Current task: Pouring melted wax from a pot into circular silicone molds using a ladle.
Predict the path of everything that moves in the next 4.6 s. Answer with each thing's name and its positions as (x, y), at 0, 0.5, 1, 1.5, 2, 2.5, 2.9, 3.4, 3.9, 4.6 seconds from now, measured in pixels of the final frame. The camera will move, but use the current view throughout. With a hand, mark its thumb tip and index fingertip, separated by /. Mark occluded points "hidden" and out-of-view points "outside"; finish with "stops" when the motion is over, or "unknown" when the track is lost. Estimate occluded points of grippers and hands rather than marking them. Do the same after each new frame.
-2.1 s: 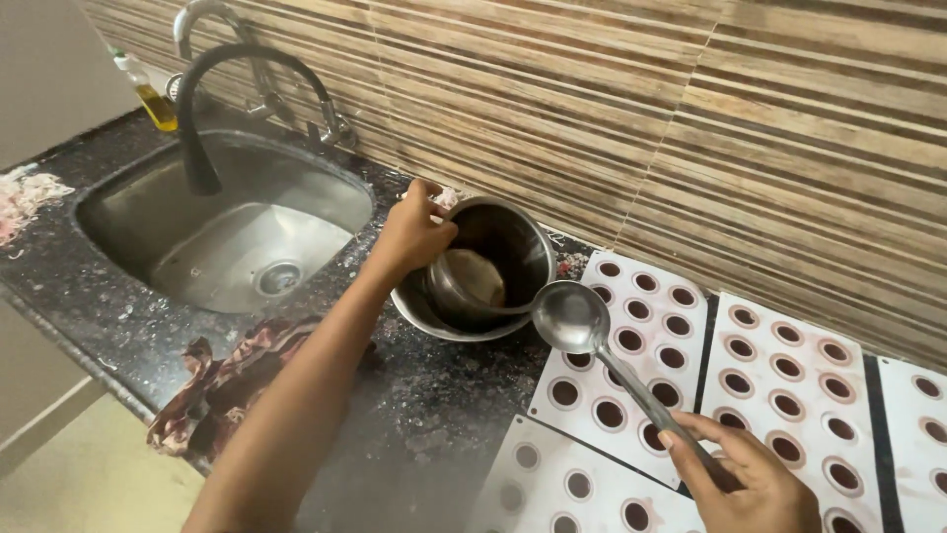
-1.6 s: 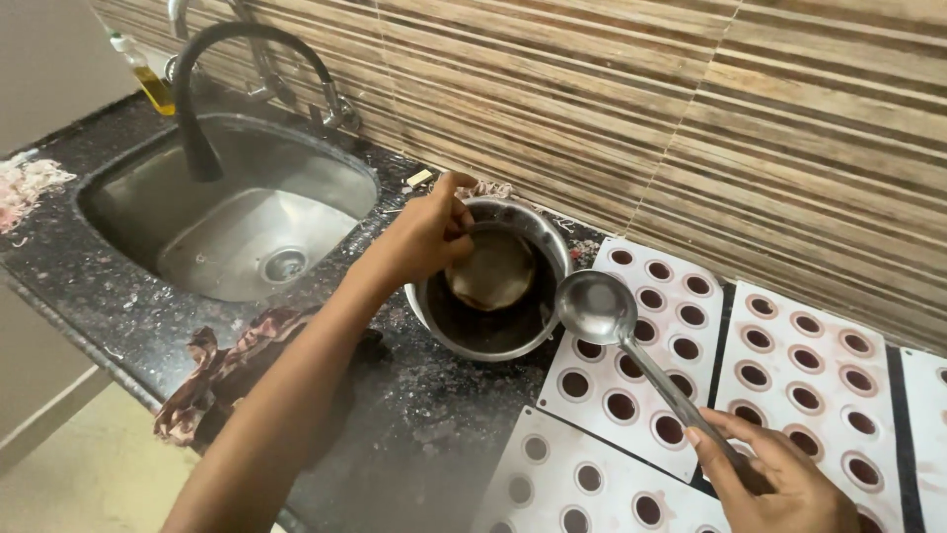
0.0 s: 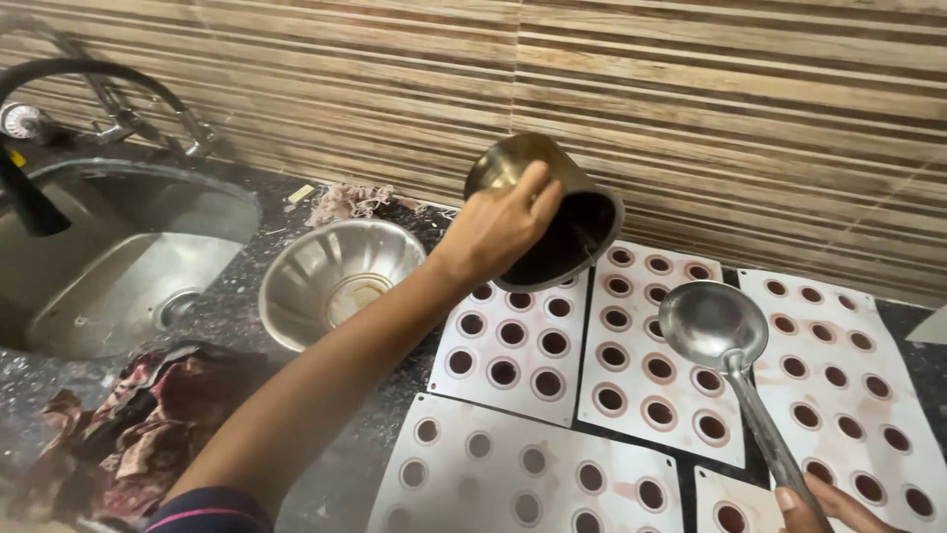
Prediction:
tarnished steel pot: (545, 210) (583, 222) (580, 218) (583, 211) (587, 202) (578, 205) (575, 196) (478, 181) (335, 242) (348, 259)
large steel ladle: hidden hidden (729, 402) (674, 366) (653, 294) (646, 341) (644, 371) (627, 341) (573, 318) (531, 313)
left hand: (538, 207)/(546, 190) (581, 255)/(598, 235) (575, 261)/(599, 242) (577, 266)/(603, 245) (577, 269)/(603, 246) (571, 258)/(595, 239) (561, 231)/(585, 209) (422, 153)/(424, 127) (276, 226)/(265, 201) (285, 310)/(254, 307)

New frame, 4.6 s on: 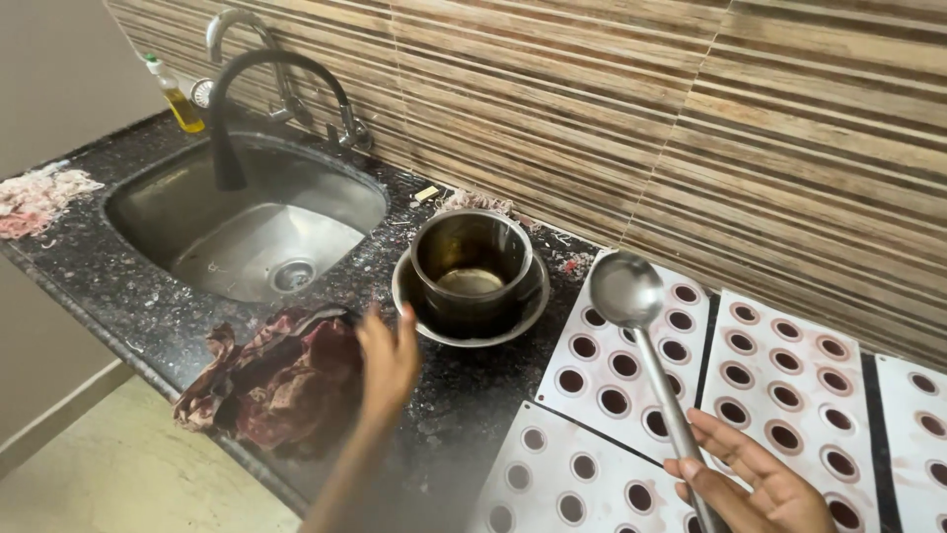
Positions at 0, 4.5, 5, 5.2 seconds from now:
large steel ladle: (653, 363) hidden hidden outside

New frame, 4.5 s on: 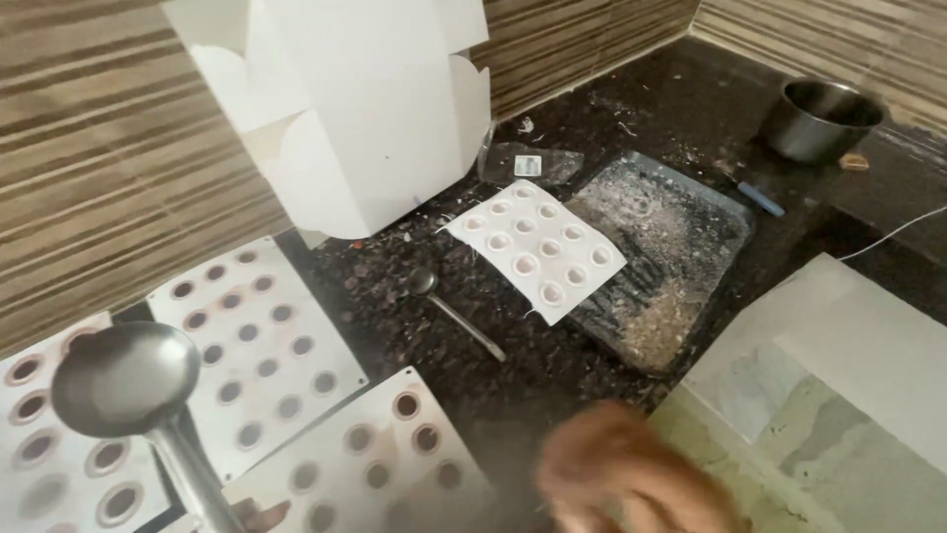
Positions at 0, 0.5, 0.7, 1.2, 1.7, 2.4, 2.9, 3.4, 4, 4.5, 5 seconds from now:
large steel ladle: hidden hidden (417, 281) (474, 251) (421, 282) (331, 339) (322, 348) (316, 360) (286, 373) (333, 344) (357, 347)
empty white silicone mold: (536, 249) (536, 249) (536, 249) (536, 249) (536, 249) (536, 249) (536, 249) (553, 195) (496, 164) (456, 283) (467, 288)
small steel spoon: (453, 312) (453, 312) (453, 312) (453, 312) (453, 312) (460, 297) (661, 167) (678, 204) stops
wax-flecked dark tray: (651, 262) (651, 262) (651, 262) (651, 262) (667, 216) (681, 141) stops

